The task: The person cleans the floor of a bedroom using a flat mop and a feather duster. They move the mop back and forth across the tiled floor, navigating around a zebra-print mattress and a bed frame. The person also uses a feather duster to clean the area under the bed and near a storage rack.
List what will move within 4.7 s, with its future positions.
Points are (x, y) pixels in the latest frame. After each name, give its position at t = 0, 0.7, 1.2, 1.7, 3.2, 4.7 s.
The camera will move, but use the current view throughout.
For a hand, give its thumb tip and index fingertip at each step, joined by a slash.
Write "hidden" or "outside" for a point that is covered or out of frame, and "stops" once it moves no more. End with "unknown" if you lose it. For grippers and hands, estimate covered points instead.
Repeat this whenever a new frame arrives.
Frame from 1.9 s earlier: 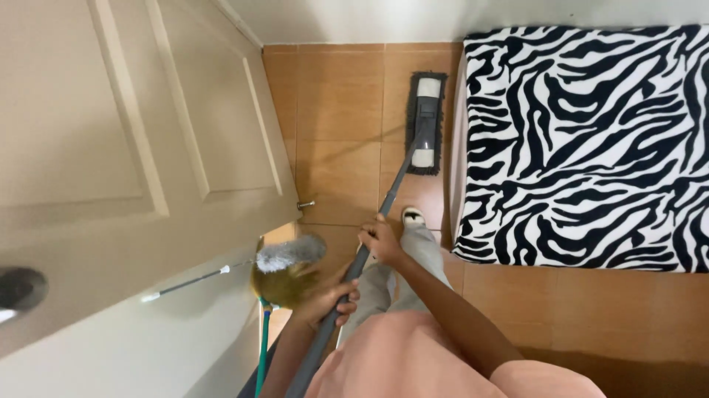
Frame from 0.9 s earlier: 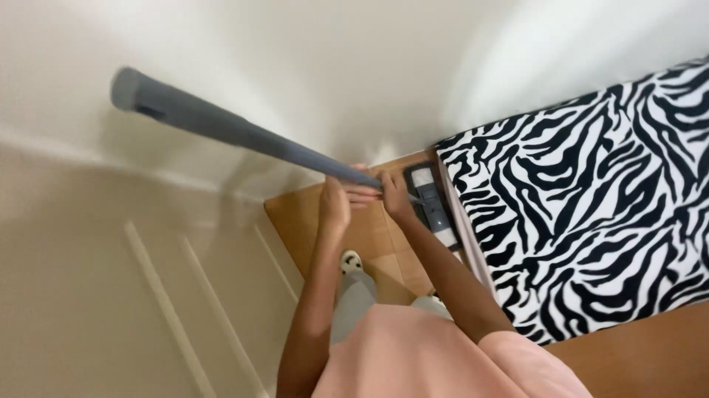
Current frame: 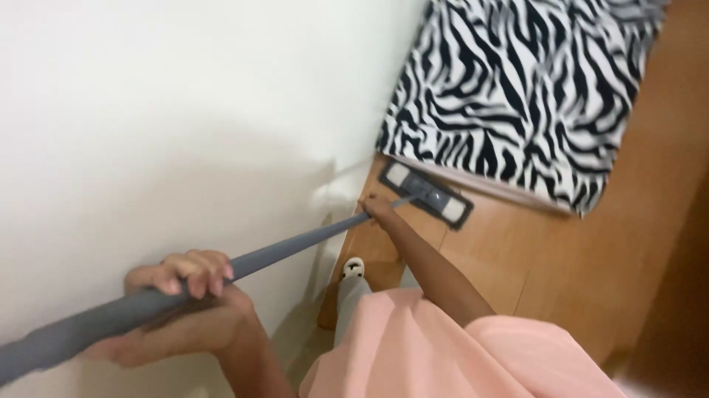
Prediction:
gray flat mop with long handle: (343, 226) (379, 258) (403, 258) (504, 309) (634, 316) (674, 319)
left hand: (100, 378)/(188, 301) (109, 359)/(230, 309) (169, 307)/(264, 281) (415, 313)/(428, 303) (555, 276)/(545, 288) (612, 271)/(592, 269)
right hand: (358, 203)/(360, 209) (404, 231)/(403, 224) (428, 228)/(428, 226) (498, 290)/(502, 294) (583, 290)/(586, 301) (630, 293)/(607, 289)

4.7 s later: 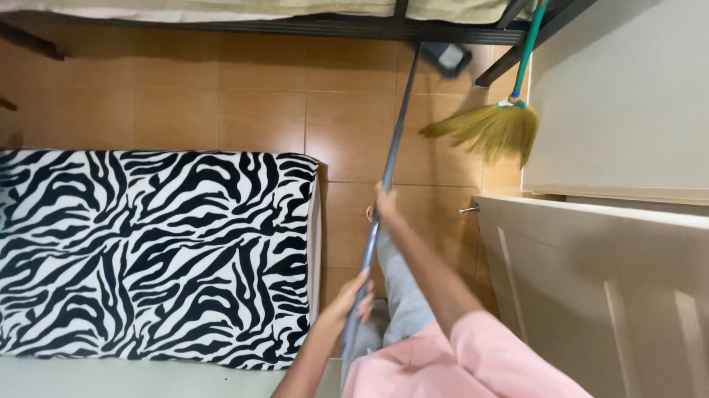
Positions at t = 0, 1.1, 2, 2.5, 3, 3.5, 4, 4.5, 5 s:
gray flat mop with long handle: (391, 164) (287, 254) (227, 133) (246, 205) (87, 126) (58, 99) (172, 139) outside outside
left hand: (364, 271)/(368, 290) outside (261, 241)/(273, 251) (334, 364)/(350, 368) (158, 158)/(175, 157) (149, 115)/(149, 125) (305, 220)/(288, 217) (51, 102)/(62, 109) outside
right hand: (378, 180)/(381, 193) (272, 362)/(288, 330) (262, 174)/(272, 169) (290, 260)/(294, 260) (152, 154)/(169, 148) (156, 103)/(166, 111) (229, 176)/(228, 160) (48, 108)/(62, 116) outside/(11, 85)

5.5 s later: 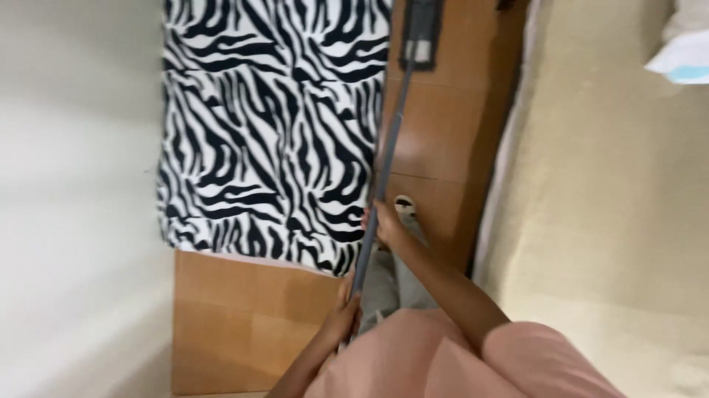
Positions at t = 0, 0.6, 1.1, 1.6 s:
gray flat mop with long handle: (391, 144) (416, 85) outside (422, 112)
left hand: (359, 298)/(356, 275) (366, 198)/(365, 177) outside (353, 236)/(351, 216)
right hand: (377, 201)/(370, 211) (410, 136)/(387, 137) (508, 83)/(489, 86) (384, 155)/(382, 160)

